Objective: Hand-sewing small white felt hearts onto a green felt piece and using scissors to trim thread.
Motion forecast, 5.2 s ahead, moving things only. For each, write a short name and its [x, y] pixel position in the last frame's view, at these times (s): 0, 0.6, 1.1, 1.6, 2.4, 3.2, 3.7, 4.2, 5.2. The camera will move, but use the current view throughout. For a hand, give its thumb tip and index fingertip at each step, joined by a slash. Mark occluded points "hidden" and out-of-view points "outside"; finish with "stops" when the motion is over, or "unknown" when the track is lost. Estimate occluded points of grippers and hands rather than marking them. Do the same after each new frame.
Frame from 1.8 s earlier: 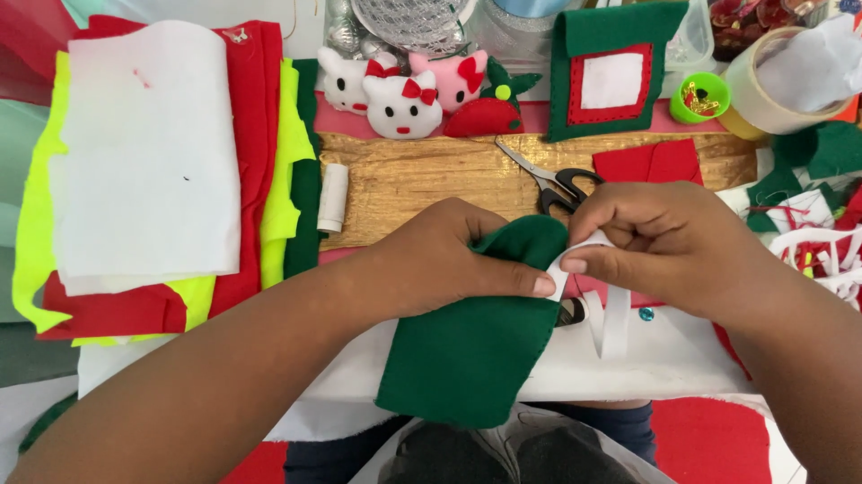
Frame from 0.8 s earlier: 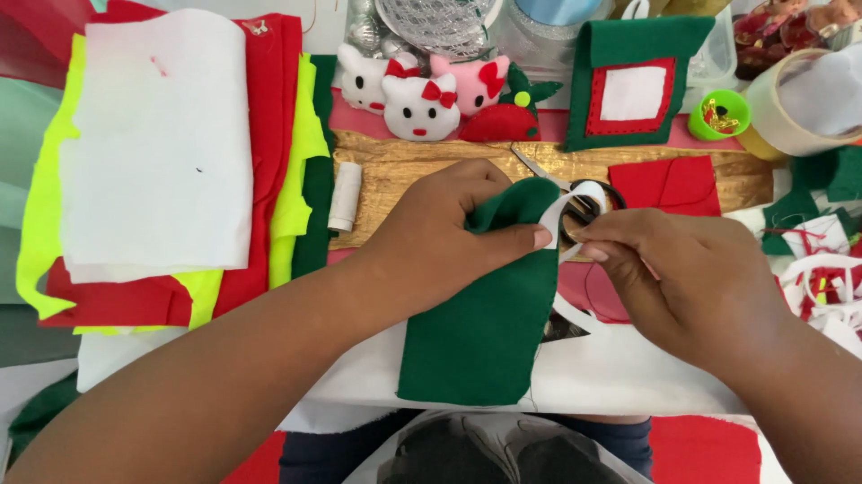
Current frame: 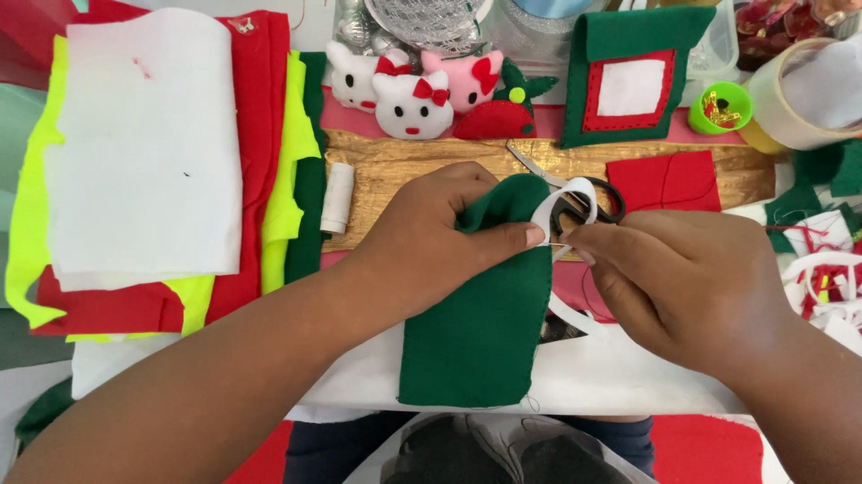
green felt piece: [481, 301] [480, 307] [480, 312] [478, 311] [482, 313] [478, 311] [478, 312] [481, 301] [499, 296]
left hand: [543, 230]/[515, 239] [544, 233]/[518, 233] [538, 239]/[508, 242] [538, 237]/[505, 243] [539, 242]/[505, 248] [538, 238]/[508, 243] [539, 244]/[507, 241] [537, 228]/[509, 231] [542, 234]/[544, 220]
right hand: [605, 252]/[579, 238] [597, 251]/[570, 247] [587, 263]/[568, 254] [595, 259]/[578, 255] [592, 260]/[576, 255] [588, 255]/[565, 244] [585, 259]/[561, 244] [578, 243]/[557, 239] [580, 244]/[563, 249]

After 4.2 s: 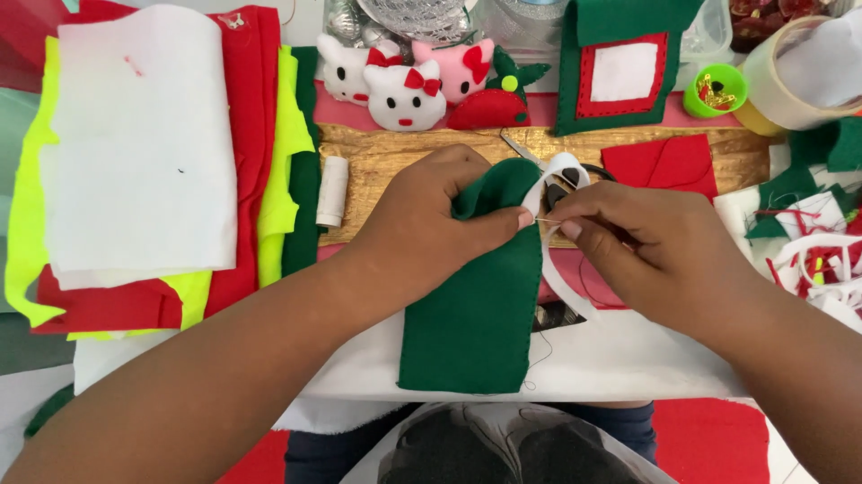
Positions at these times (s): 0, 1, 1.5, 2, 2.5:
green felt piece: [477, 288] [494, 282] stops
sewing needle with dark thread: [548, 221] [557, 228] [556, 237] [543, 242] [530, 246]
left hand: [531, 213]/[503, 218] [534, 218]/[537, 205] [534, 225]/[539, 217] [539, 229]/[542, 222] [539, 222]/[539, 216]
right hand: [572, 228]/[551, 224] [573, 227]/[556, 234] [567, 236]/[551, 239] [565, 237]/[553, 240] [572, 241]/[576, 207]

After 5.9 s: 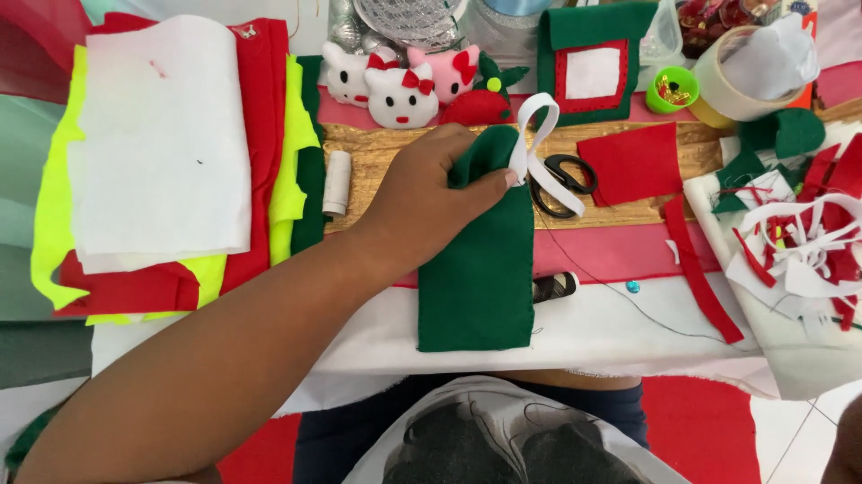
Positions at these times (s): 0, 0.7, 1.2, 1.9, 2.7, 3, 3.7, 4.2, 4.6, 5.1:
green felt piece: [477, 249] [473, 249] [479, 251] [478, 250] [472, 252] [470, 253] [472, 258] [471, 268] stops
white felt strip: [541, 118] [526, 115] [536, 121] [533, 117] [523, 119] [524, 122] [522, 125] stops
left hand: [510, 169]/[494, 183] [503, 177]/[487, 186] [513, 183]/[494, 192] [510, 183]/[506, 181] [500, 181]/[491, 191] [501, 186]/[471, 199] [501, 191]/[478, 207] [499, 198]/[465, 211] stops

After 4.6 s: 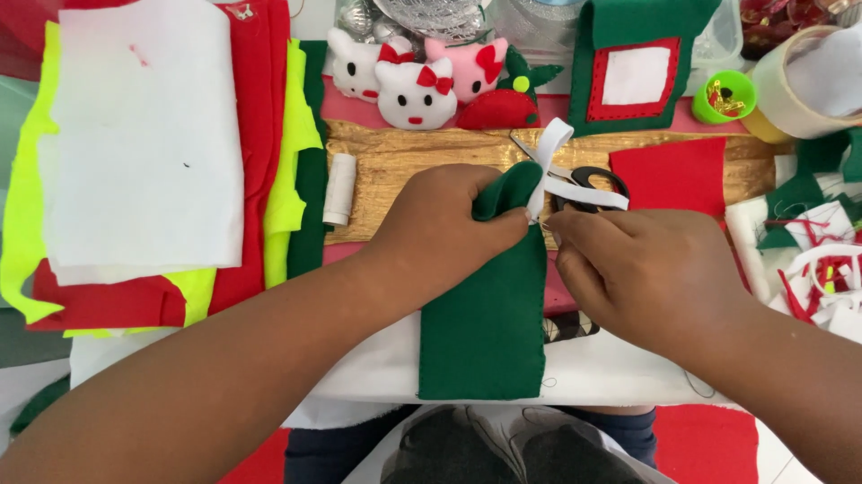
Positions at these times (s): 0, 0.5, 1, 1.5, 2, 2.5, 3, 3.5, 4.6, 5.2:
green felt piece: [486, 289] [487, 289] [490, 303] [495, 298] [493, 296] [499, 305] [506, 296] [501, 298] [509, 278] [498, 293]
white felt strip: [554, 138] [555, 138] [562, 148] [568, 142] [571, 144] [574, 152] [572, 140] [570, 144] [565, 126] [558, 139]
sewing needle with dark thread: [540, 223] [540, 223] hidden hidden hidden hidden hidden hidden [552, 207] [544, 221]
left hand: [523, 212]/[485, 227] [522, 213]/[484, 228] [529, 220]/[486, 231] [530, 216]/[495, 226] [531, 216]/[498, 224] [537, 223]/[507, 226] [534, 220]/[492, 231] [536, 220]/[524, 225] [535, 202]/[516, 217] [538, 203]/[506, 223]
right hand: [569, 244]/[559, 226] [566, 247]/[557, 228] [558, 254]/[551, 228] [561, 244]/[548, 223] [561, 244]/[550, 220] [567, 245]/[561, 224] [584, 226]/[559, 215] [579, 241]/[557, 222] [563, 213]/[540, 210] [576, 230]/[555, 221]

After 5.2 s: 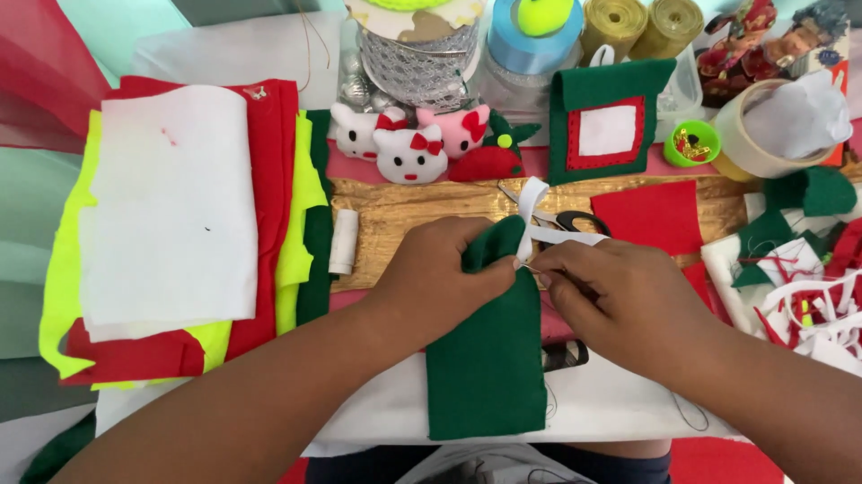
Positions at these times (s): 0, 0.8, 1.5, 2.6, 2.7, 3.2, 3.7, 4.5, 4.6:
green felt piece: [488, 336] [493, 329] [494, 334] [495, 335] [497, 334] [503, 336] [497, 319] stops
white felt strip: [533, 195] [533, 192] [542, 204] [545, 207] [544, 205] [540, 208] [525, 179] [521, 183] [513, 177]
sewing needle with dark thread: [528, 266] [531, 261] [538, 269] [538, 278] [539, 276] [541, 279] [547, 247] [525, 260] [522, 248]
left hand: [519, 252]/[492, 270] [516, 248]/[493, 271] [525, 267]/[504, 280] [519, 274]/[526, 264] [519, 273]/[524, 263] [522, 272]/[521, 268] [517, 254]/[516, 241] [520, 252]/[519, 237] [514, 244]/[514, 228]
right hand: [558, 273]/[538, 266] [545, 266]/[525, 267] [548, 264]/[535, 271] [553, 280]/[539, 277] [553, 278]/[541, 278] [556, 283]/[538, 277] [560, 252]/[549, 250] [558, 245]/[548, 235] [563, 238]/[551, 226]

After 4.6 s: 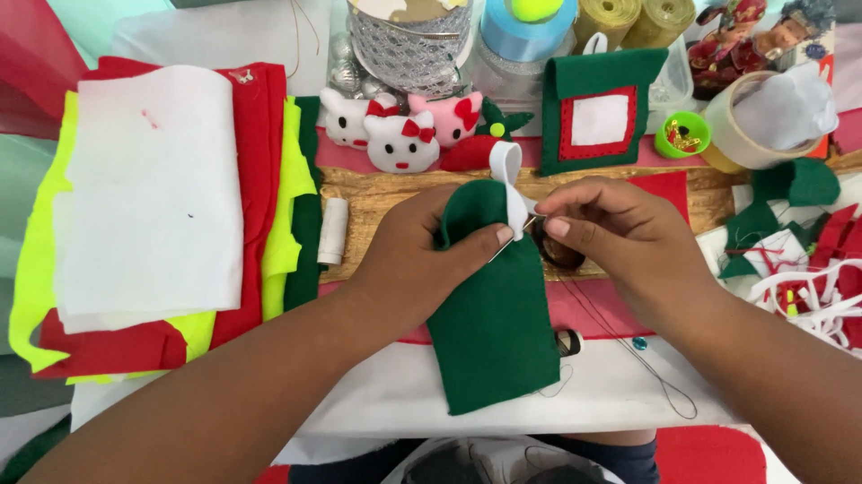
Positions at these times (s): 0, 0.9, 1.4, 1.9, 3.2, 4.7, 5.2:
green felt piece: [492, 304] [491, 311] [506, 327] [488, 349] [473, 314] [484, 314] [485, 334]
white felt strip: [506, 163] [505, 175] [518, 194] [524, 204] [518, 176] [520, 169] [530, 186]
sewing needle with dark thread: [515, 237] [508, 250] [513, 279] [506, 317] [554, 462] hidden hidden
left hand: [507, 231]/[506, 216] [508, 235]/[499, 236] [512, 233]/[512, 261] [532, 275]/[512, 275] [513, 232]/[496, 231] [506, 221]/[478, 234] [520, 240]/[473, 256]
right hand: [555, 226]/[543, 214] [532, 259]/[536, 229] [519, 268]/[528, 266] [523, 313]/[518, 301] outside unknown

